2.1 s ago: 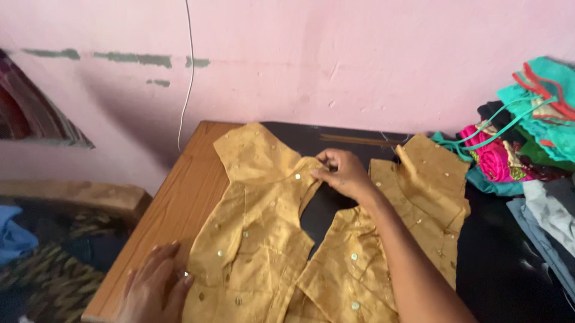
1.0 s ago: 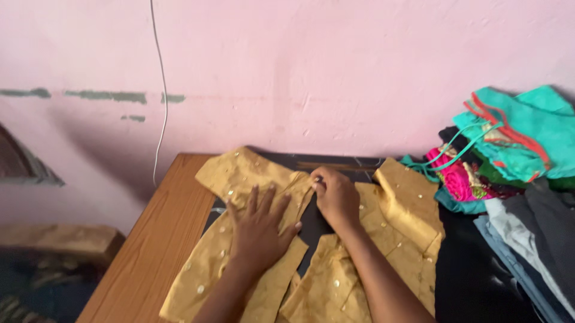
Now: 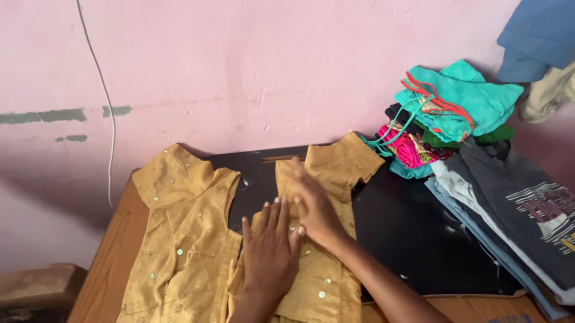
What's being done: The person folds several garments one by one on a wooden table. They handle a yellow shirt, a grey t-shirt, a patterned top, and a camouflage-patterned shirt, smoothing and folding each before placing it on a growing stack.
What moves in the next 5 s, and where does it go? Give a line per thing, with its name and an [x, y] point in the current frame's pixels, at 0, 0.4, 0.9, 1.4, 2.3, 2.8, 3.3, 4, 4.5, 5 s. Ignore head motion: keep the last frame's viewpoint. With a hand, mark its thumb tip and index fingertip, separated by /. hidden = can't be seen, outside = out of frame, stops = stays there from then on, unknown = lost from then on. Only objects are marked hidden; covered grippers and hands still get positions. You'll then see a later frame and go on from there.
yellow sequined blouse: [247, 247] [238, 244] [254, 241] [266, 238] [284, 219] [282, 215] [236, 175] [239, 148] [333, 116] [233, 229]
left hand: [302, 223]/[285, 192] [286, 235]/[272, 205] [288, 242]/[278, 237] [234, 183]/[227, 183] [273, 185]/[281, 186] [282, 187]/[285, 181] [192, 55]/[201, 52] [92, 58]/[122, 80] [179, 123]/[187, 105] [256, 264]/[251, 233]
right hand: [294, 193]/[283, 167] [337, 164]/[342, 150] [333, 155]/[330, 154] [289, 186]/[294, 178] [283, 188]/[282, 174] [286, 202]/[276, 186] [302, 129]/[294, 115] [359, 67]/[353, 62] [464, 47]/[483, 35] [304, 221]/[297, 195]

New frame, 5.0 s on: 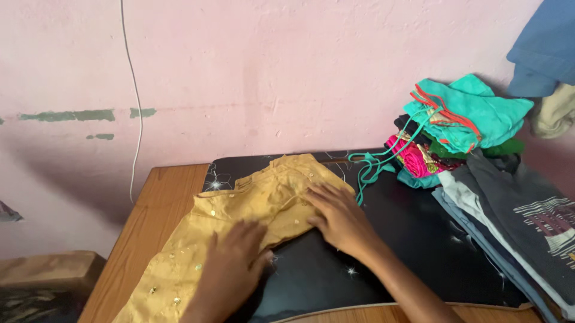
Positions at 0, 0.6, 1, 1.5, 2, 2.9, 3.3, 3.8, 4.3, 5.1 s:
yellow sequined blouse: [243, 220] [244, 235] [243, 234] [247, 230] [277, 221] [329, 231] [332, 221] [323, 212] [301, 225] [314, 218]
left hand: [263, 255]/[259, 226] [255, 257]/[258, 231] [256, 262]/[262, 230] [259, 263]/[265, 230] [192, 263]/[208, 234] [263, 216]/[276, 238] [276, 249]/[272, 234] [276, 254]/[272, 217] [298, 268]/[285, 214] [271, 224]/[265, 202]
right hand: [309, 216]/[304, 192] [360, 235]/[334, 222] [334, 233]/[325, 206] [315, 191]/[318, 171] [355, 200]/[360, 180] [339, 235]/[330, 223] [359, 222]/[365, 205] [333, 263]/[338, 208] [332, 254]/[336, 239] [283, 257]/[291, 206]

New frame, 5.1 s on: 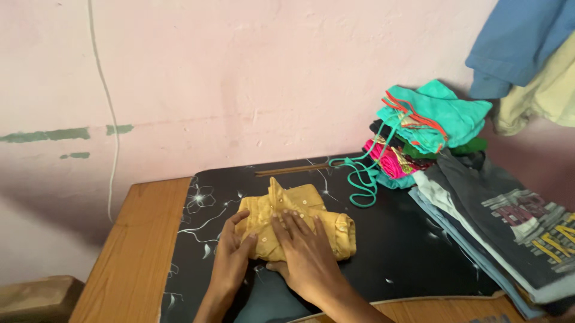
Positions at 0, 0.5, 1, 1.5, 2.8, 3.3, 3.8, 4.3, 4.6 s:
yellow sequined blouse: [296, 224] [311, 188] [553, 16] [434, 102] [432, 108] stops
left hand: [256, 235]/[249, 213] [231, 226]/[211, 205] [237, 228]/[231, 208] [233, 227]/[227, 209] [240, 224]/[232, 204] [238, 224]/[229, 206] [129, 262]/[127, 248] outside outside
right hand: [270, 267]/[274, 215] [327, 182]/[324, 178] [529, 54]/outside [433, 135]/[416, 109] [362, 144]/[370, 109] [254, 216]/[253, 196] [249, 216]/[248, 196] stops

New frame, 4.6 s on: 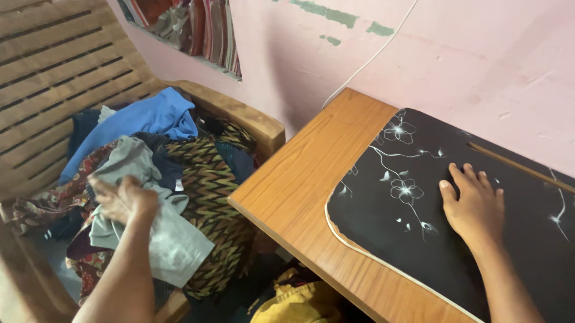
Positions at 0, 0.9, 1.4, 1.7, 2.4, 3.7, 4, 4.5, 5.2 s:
grey t-shirt: [148, 211] [167, 168] [187, 182] [229, 161] [416, 211] [431, 202] [427, 205] [414, 204] [468, 226]
left hand: [147, 198]/[138, 186] [147, 97]/[141, 80] [174, 92]/[176, 90] [310, 46]/[321, 41] [431, 212]/[443, 183] [397, 179]/[393, 156] [396, 175]/[389, 159] [341, 141]/[333, 138] [405, 184]/[409, 162]
right hand: [443, 183]/[453, 165] [444, 182]/[454, 164] [444, 183]/[454, 165] [428, 191]/[441, 161] [567, 200]/[541, 194] [538, 205]/[571, 209] [555, 202]/outside [358, 270]/[370, 261] [487, 230]/[505, 207]

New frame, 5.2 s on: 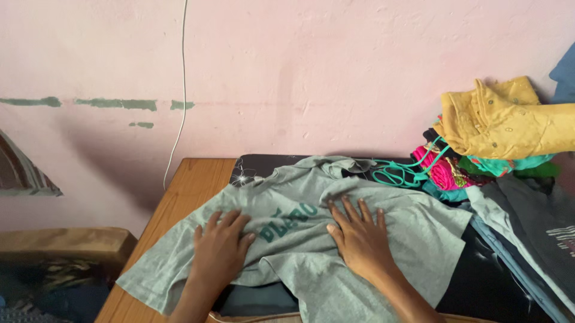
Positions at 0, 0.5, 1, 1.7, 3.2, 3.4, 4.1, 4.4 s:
grey t-shirt: [310, 238] [315, 257] [332, 256] [259, 136] [314, 254] [322, 248] [322, 249] [318, 233]
left hand: [255, 228]/[249, 209] [250, 210]/[237, 199] [256, 193]/[252, 198] [144, 127]/[143, 105] [217, 197]/[205, 196] [215, 196]/[232, 212] [225, 209]/[216, 206] [223, 152]/[222, 152]
right hand: [329, 226]/[332, 201] [414, 201]/[416, 188] [412, 199]/[417, 205] [478, 172]/[479, 159] [364, 186]/[371, 188] [364, 184]/[371, 187] [358, 191]/[367, 191] [368, 177]/[369, 182]

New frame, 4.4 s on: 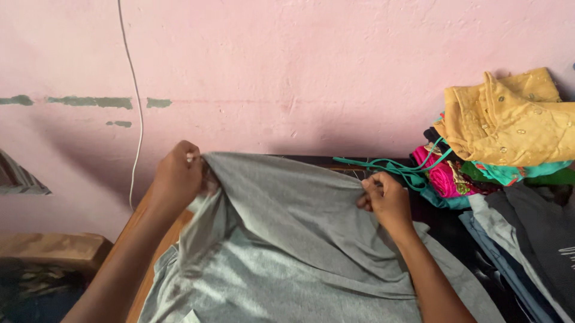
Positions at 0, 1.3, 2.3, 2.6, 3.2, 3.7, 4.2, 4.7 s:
grey t-shirt: [305, 247] [304, 234] [306, 238] [305, 242] [293, 255] [301, 256] [298, 238] [295, 237]
left hand: [199, 158]/[198, 158] [251, 199]/[237, 169] [251, 237]/[242, 209] [253, 254]/[255, 232] outside/[284, 310] outside/[245, 319] [179, 316]/[188, 288] [119, 273]/[138, 254]
right hand: [362, 182]/[364, 188] [351, 181]/[359, 158] [307, 270]/[312, 237] [416, 260]/[427, 230] outside/[289, 303] outside/[291, 305] [340, 285]/[320, 280] [447, 277]/[438, 264]

